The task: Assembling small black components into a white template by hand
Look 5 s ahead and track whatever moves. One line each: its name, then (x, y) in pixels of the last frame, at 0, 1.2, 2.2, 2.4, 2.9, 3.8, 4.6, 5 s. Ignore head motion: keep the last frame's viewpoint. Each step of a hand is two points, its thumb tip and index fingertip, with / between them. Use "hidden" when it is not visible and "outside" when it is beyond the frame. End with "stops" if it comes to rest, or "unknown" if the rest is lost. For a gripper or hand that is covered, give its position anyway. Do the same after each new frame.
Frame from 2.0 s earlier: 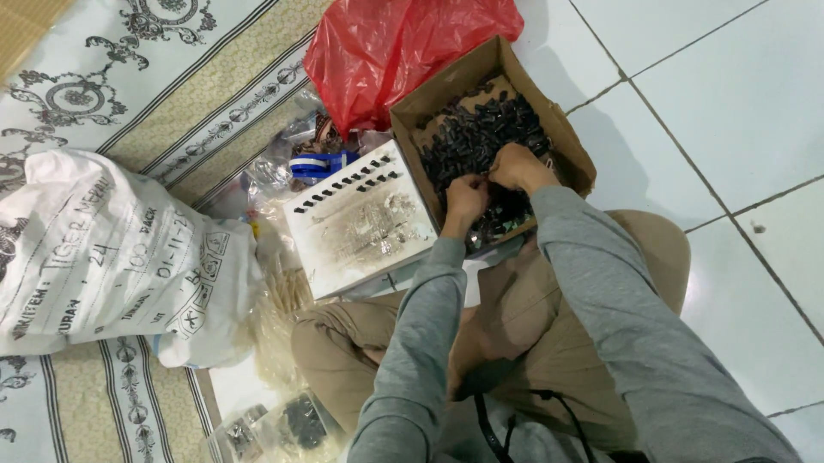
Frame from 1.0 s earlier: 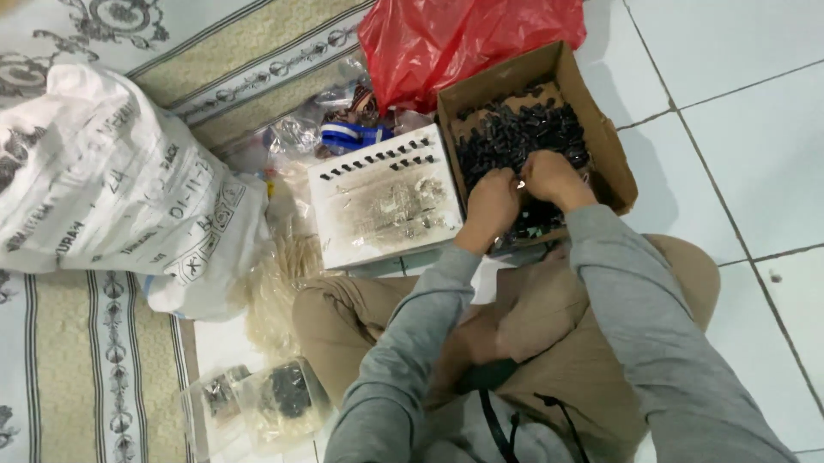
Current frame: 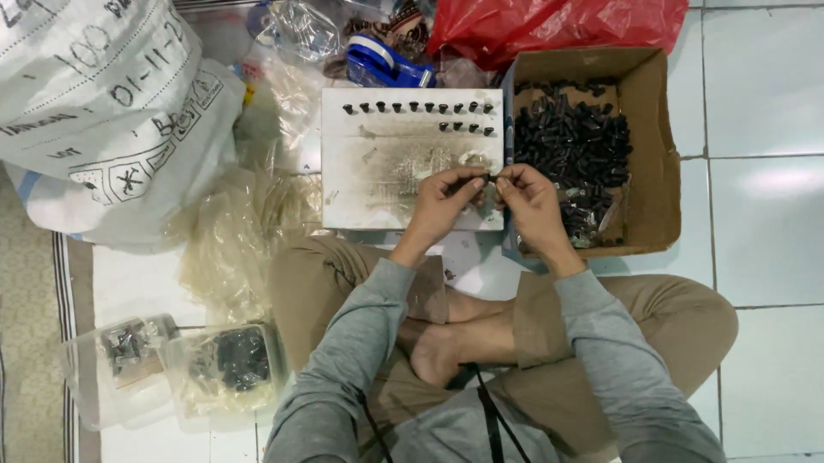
small black component: (489, 177) (492, 175) (426, 125) stops
left hand: (481, 180)/(483, 169) (483, 177)/(485, 166) (435, 166)/(414, 128) (436, 168)/(417, 129) (448, 161)/(443, 157) (568, 199)/(564, 200) (572, 185)/(570, 180) (564, 183)/(566, 179)
right hand: (501, 181)/(499, 177) (498, 183)/(499, 167) (426, 131)/(423, 124) (426, 132)/(424, 124) (524, 147)/(532, 130) (591, 207)/(584, 200) (570, 190)/(579, 200) (587, 179)/(580, 193)

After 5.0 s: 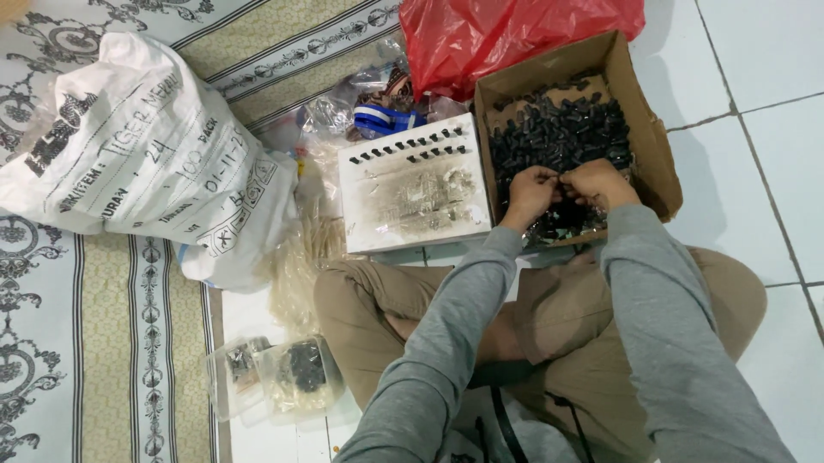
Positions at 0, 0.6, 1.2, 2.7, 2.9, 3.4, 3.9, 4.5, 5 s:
small black component: hidden hidden (497, 169) (452, 190) (433, 181) (395, 158) stops
left hand: (556, 179)/(559, 175) (553, 191)/(552, 194) (489, 171)/(494, 162) (434, 195)/(434, 186) (416, 188)/(416, 179) (383, 181)/(375, 163) (394, 179)/(387, 160) (436, 191)/(437, 178) (556, 202)/(556, 202)
right hand: (560, 170)/(571, 185) (562, 199)/(574, 199) (519, 154)/(520, 151) (452, 191)/(452, 187) (426, 182)/(428, 178) (387, 160)/(383, 153) (394, 165)/(386, 152) (579, 180)/(588, 173) (572, 195)/(571, 192)

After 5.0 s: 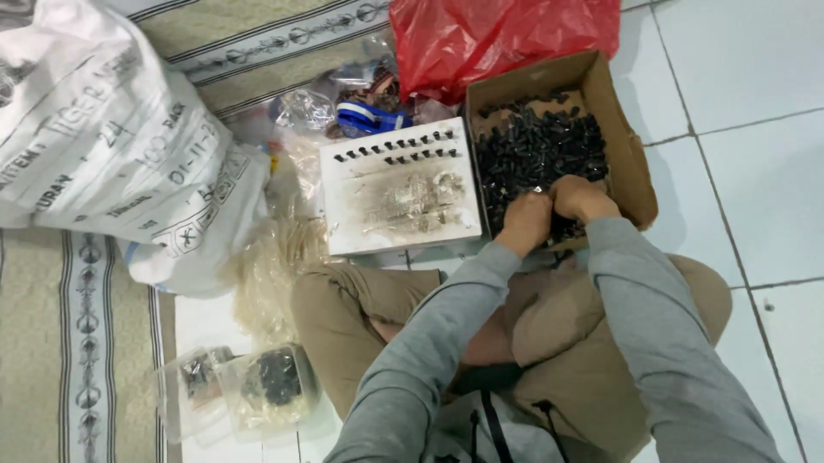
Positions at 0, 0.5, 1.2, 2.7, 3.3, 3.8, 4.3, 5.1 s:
small black component: hidden hidden hidden (441, 192) (444, 193) (442, 192) (443, 188) (376, 159)
left hand: (542, 211)/(541, 211) (536, 203)/(538, 192) (532, 205)/(534, 200) (425, 194)/(428, 187) (428, 194)/(431, 187) (427, 193)/(428, 186) (422, 191)/(424, 184) (372, 184)/(358, 165)
right hand: (555, 205)/(553, 202) (552, 200)/(548, 192) (544, 191)/(543, 195) (449, 192)/(444, 191) (443, 189)/(441, 192) (444, 191)/(440, 191) (441, 187)/(439, 188) (370, 159)/(367, 156)

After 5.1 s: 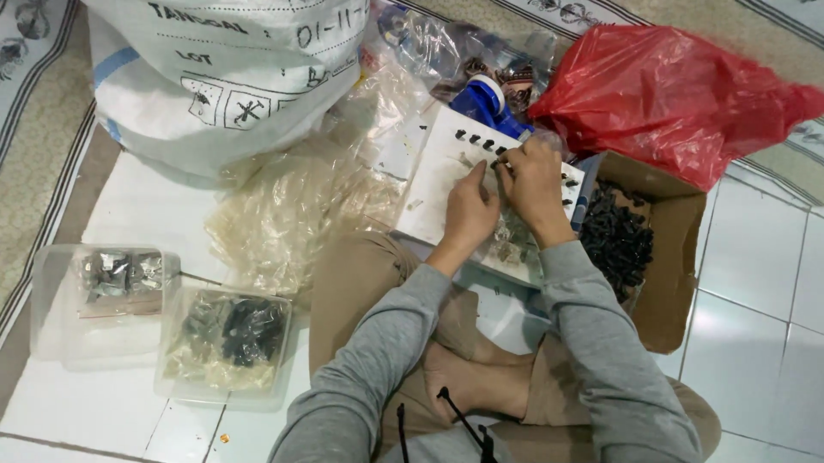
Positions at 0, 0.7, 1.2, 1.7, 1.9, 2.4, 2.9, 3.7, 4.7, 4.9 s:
left hand: (494, 194)/(485, 162) (494, 198)/(496, 191) (579, 262)/(594, 255) (604, 275)/(612, 269) (611, 283)/(613, 269) (618, 259)/(617, 253) (617, 266)/(619, 261) (658, 278)/(649, 271) (562, 251)/(567, 244) (562, 249)/(567, 243)
right hand: (502, 165)/(505, 162) (554, 180)/(565, 173) (614, 307)/(621, 297) (623, 291)/(618, 287) (639, 291)/(629, 292) (630, 284)/(620, 290) (640, 278)/(628, 282) (640, 267)/(633, 265) (571, 251)/(567, 249) (572, 251)/(567, 250)

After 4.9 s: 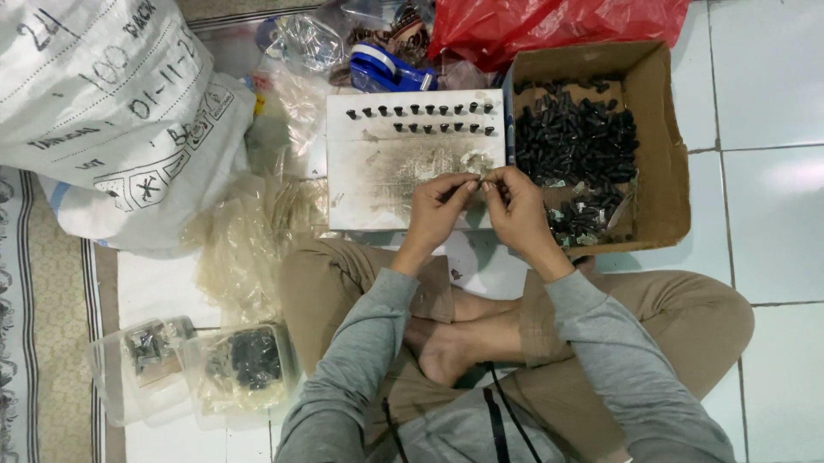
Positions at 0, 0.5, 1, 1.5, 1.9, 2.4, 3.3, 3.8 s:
small black component: (479, 183) (482, 176) (480, 176) (461, 164) (380, 125) stops
left hand: (476, 184)/(479, 176) (473, 180)/(477, 172) (471, 178)/(473, 170) (445, 170)/(449, 158) (382, 161)/(360, 133) (386, 162)/(363, 128) (466, 174)/(455, 191) (562, 204)/(561, 203)
right hand: (489, 181)/(485, 183) (493, 178)/(489, 172) (484, 181)/(484, 174) (461, 170)/(462, 163) (376, 129)/(375, 124) (378, 131)/(373, 127) (603, 184)/(611, 172) (594, 195)/(590, 197)

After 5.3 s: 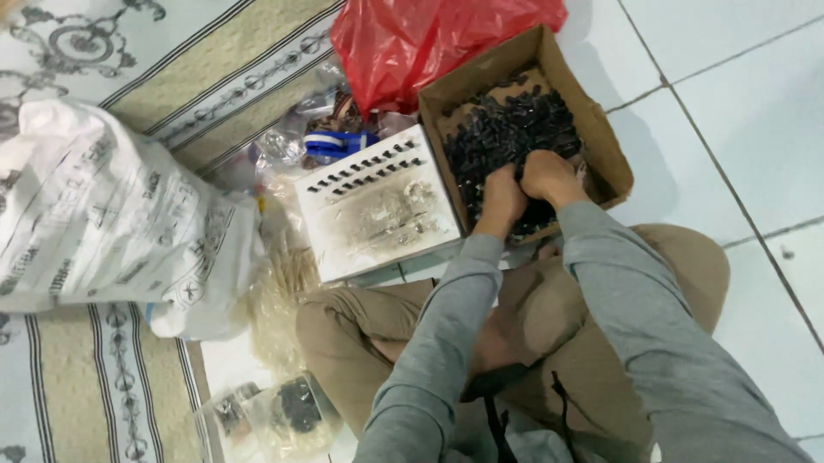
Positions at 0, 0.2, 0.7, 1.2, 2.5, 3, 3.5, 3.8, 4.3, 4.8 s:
small black component: hidden hidden (443, 181) (352, 225) (362, 216) (283, 218) (282, 217) (287, 215) (280, 218) (289, 204)
left hand: (515, 182)/(519, 175) (512, 188)/(516, 180) (457, 182)/(457, 170) (367, 226)/(365, 216) (371, 218)/(368, 210) (302, 233)/(288, 218) (308, 232)/(293, 213) (314, 232)/(299, 211) (309, 224)/(300, 210) (323, 213)/(340, 219)
right hand: (529, 177)/(532, 183) (532, 176)/(539, 183) (491, 160)/(490, 156) (398, 213)/(395, 211) (394, 202)/(391, 194) (306, 204)/(298, 200) (314, 201)/(308, 198) (316, 200)/(310, 198) (303, 202)/(299, 195) (500, 174)/(512, 162)

